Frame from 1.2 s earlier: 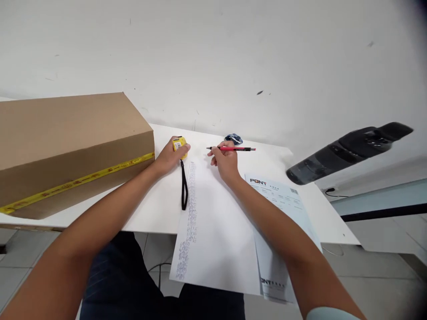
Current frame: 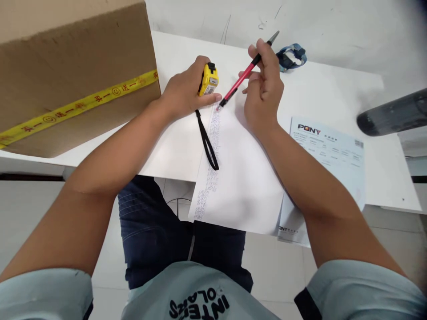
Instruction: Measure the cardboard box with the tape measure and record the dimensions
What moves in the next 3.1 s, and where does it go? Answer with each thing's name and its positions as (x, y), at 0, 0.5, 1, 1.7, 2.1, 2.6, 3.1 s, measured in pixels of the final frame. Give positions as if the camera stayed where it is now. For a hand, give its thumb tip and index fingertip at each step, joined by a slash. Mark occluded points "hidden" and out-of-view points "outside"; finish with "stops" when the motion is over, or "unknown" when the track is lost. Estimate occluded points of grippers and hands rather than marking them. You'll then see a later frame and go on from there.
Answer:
red and black pen: (249, 69) (254, 63) (258, 89) (258, 80) stops
left hand: (218, 99)/(213, 71) (220, 100)/(214, 71) (211, 96)/(210, 70) (214, 86)/(214, 63) (216, 72)/(218, 68) (219, 77)/(218, 66) (222, 82)/(218, 61)
right hand: (256, 68)/(256, 41) (242, 80)/(254, 40) (236, 74)/(230, 83) (229, 91)/(231, 96) (232, 90)/(232, 95) stops

